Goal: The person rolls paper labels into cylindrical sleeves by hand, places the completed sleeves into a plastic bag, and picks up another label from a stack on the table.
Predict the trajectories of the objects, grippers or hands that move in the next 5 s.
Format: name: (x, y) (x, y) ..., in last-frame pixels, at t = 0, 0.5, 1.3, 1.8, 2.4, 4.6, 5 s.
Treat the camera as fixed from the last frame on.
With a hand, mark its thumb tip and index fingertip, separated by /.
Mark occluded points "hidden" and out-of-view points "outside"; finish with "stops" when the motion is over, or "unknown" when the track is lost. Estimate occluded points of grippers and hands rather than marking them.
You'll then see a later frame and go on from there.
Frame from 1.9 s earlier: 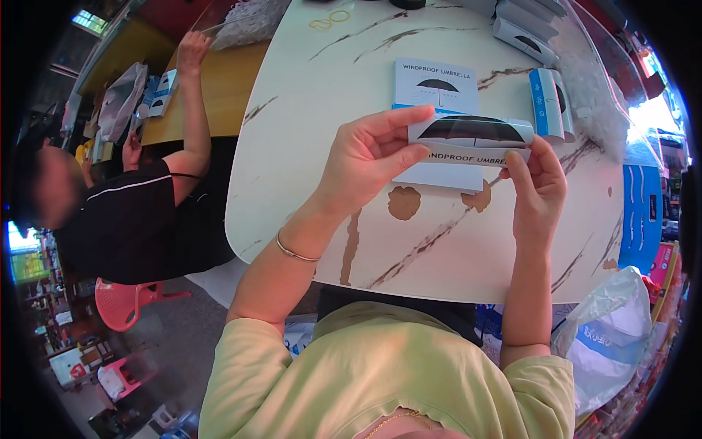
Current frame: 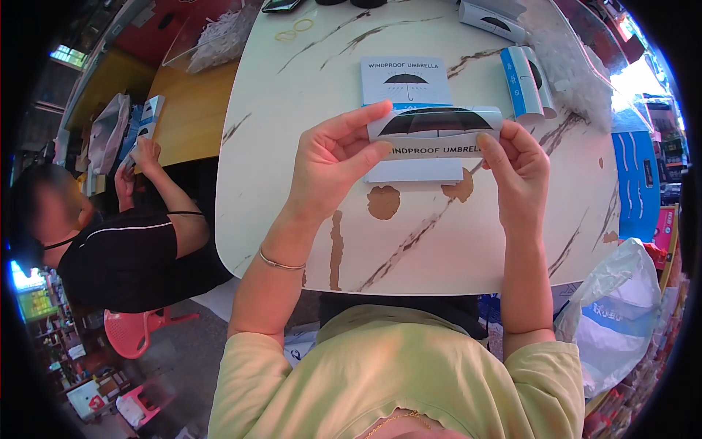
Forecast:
right hand: (484, 138)/(481, 127) (483, 140)/(478, 124) (482, 138)/(482, 122) (473, 144)/(506, 115) (477, 140)/(507, 119) (493, 139)/(495, 129) (493, 134)/(493, 128)

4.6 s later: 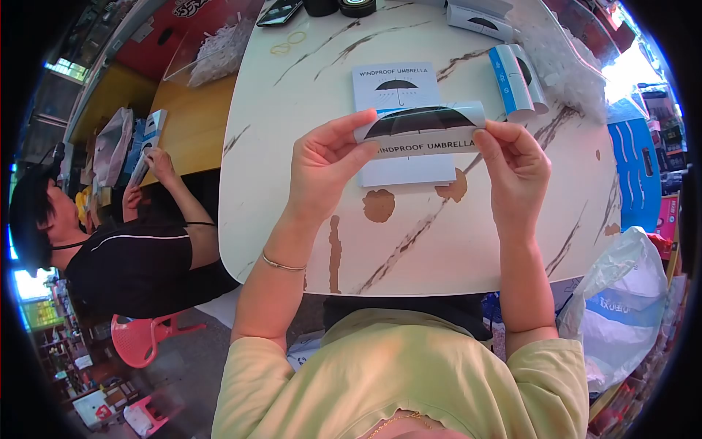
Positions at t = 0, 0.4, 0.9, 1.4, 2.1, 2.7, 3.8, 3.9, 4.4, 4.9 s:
white and blue umbrella paper label: (421, 130) (423, 128) (418, 131) (420, 130) (426, 145) (412, 143) (452, 42) stops
white and blue umbrella paper label: (398, 102) (398, 102) (398, 102) (398, 102) (398, 102) (398, 102) (408, 120) (413, 117) (427, 59) (376, 127)
right hand: (480, 135)/(481, 126) (479, 131)/(480, 125) (471, 130)/(474, 128) (467, 132)/(468, 129) (430, 157)/(466, 105) (466, 136)/(468, 107) (477, 127)/(479, 105) (487, 123)/(498, 90) (491, 130)/(493, 123) (478, 134)/(474, 122)

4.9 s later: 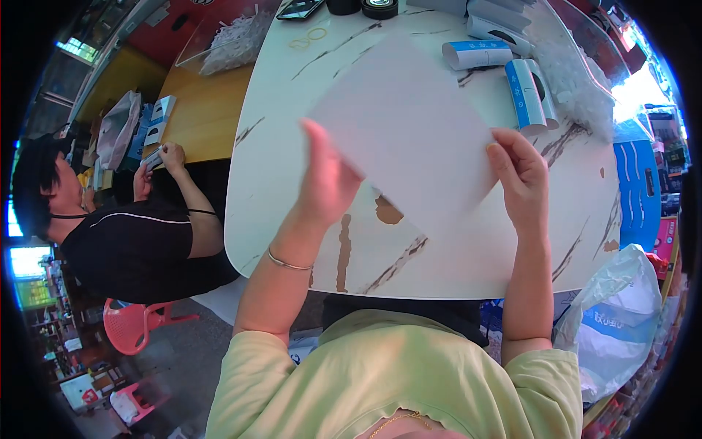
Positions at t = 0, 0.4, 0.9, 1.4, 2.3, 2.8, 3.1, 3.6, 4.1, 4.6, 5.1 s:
white and blue umbrella paper label: (404, 130) (424, 115) (425, 111) (441, 125) (430, 131) (430, 132) (436, 132) (441, 134) (397, 87) (423, 105) (421, 152)
left hand: (304, 126)/(375, 109) (409, 171)/(414, 170) (411, 174)/(423, 171) (414, 169)/(418, 192) (412, 172)/(420, 188) (412, 175)/(422, 189) (414, 170)/(420, 197) (411, 176)/(414, 200) (361, 129)/(372, 145) (376, 142)/(393, 152) (364, 124)/(396, 108)
right hand: (495, 145)/(491, 133) (497, 140)/(491, 137) (480, 145)/(483, 135) (421, 202)/(420, 195) (421, 211)/(422, 203) (421, 213)/(424, 205) (418, 213)/(422, 203) (434, 209)/(439, 204) (621, 60)/(611, 54) (519, 132)/(498, 93) (479, 184)/(477, 172)

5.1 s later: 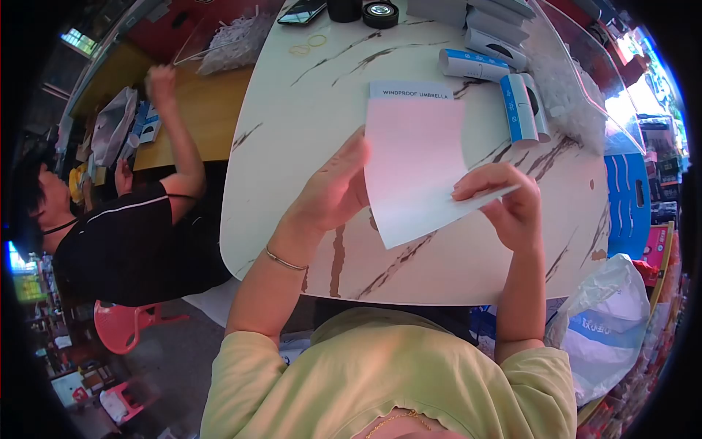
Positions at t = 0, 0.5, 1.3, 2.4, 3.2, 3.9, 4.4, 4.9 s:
white and blue umbrella paper label: (417, 167) (419, 195) (420, 163) (441, 153) stops
left hand: (363, 137)/(394, 122) (401, 194)/(406, 149) (380, 174)/(416, 153) (386, 161)/(388, 132) (399, 180)/(393, 144) stops
right hand: (471, 198)/(469, 187) (453, 205)/(459, 200) (453, 173)/(469, 140) (488, 156)/(490, 143) (489, 158)/(497, 140) (486, 158)/(497, 142) stops

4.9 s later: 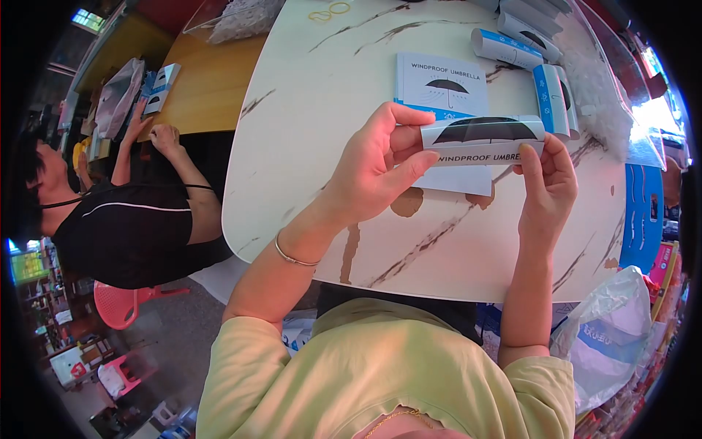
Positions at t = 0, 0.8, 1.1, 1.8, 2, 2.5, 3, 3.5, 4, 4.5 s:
white and blue umbrella paper label: (483, 139) (476, 138) (475, 139) (469, 135) (468, 134) (467, 147) (458, 139) (570, 82) (556, 78) (556, 78)
white and blue umbrella paper label: (443, 112) (443, 112) (443, 112) (443, 112) (443, 112) (443, 112) (443, 112) (443, 112) (478, 100) (461, 120)
left hand: (429, 157)/(429, 122) (428, 153)/(427, 122) (425, 153)/(427, 121) (420, 149)/(420, 120) (423, 147)/(417, 119) (450, 163)/(419, 134) (427, 133)/(417, 116) (447, 187)/(452, 142) (416, 136)/(419, 127) (338, 77)/(376, 78)
right hand: (525, 149)/(530, 133) (524, 150)/(530, 136) (522, 151)/(529, 137) (518, 144)/(529, 140) (506, 148)/(530, 126) (474, 159)/(531, 116) (515, 144)/(520, 120) (585, 137)/(594, 122) (540, 143)/(554, 113) (548, 145)/(546, 129)

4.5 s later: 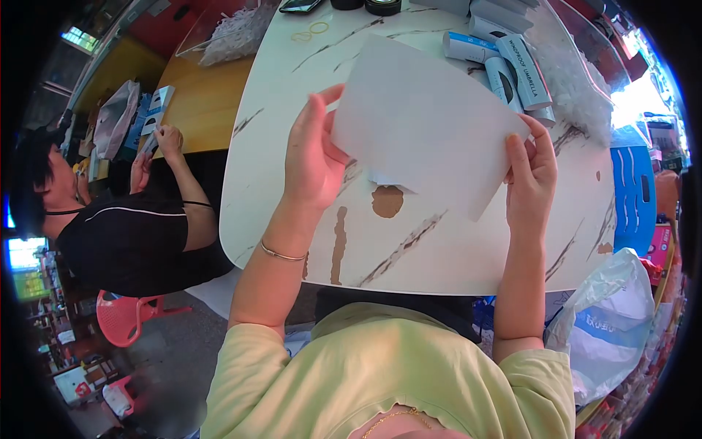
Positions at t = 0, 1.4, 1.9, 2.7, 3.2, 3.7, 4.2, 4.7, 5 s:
white and blue umbrella paper label: (430, 123) (435, 114) (435, 113) (414, 83) (423, 93) (428, 97) (422, 92) (423, 133) (432, 126)
left hand: (311, 94)/(347, 92) (411, 168)/(417, 118) (408, 171)/(420, 122) (364, 127)/(375, 101) (373, 132)/(383, 108) (380, 134)/(387, 111) (367, 131)/(380, 107) (366, 123)/(383, 105) (342, 113)/(377, 100)
right hand: (513, 135)/(512, 120) (421, 195)/(425, 188) (418, 198)/(426, 190) (621, 43)/(628, 40) outside unknown

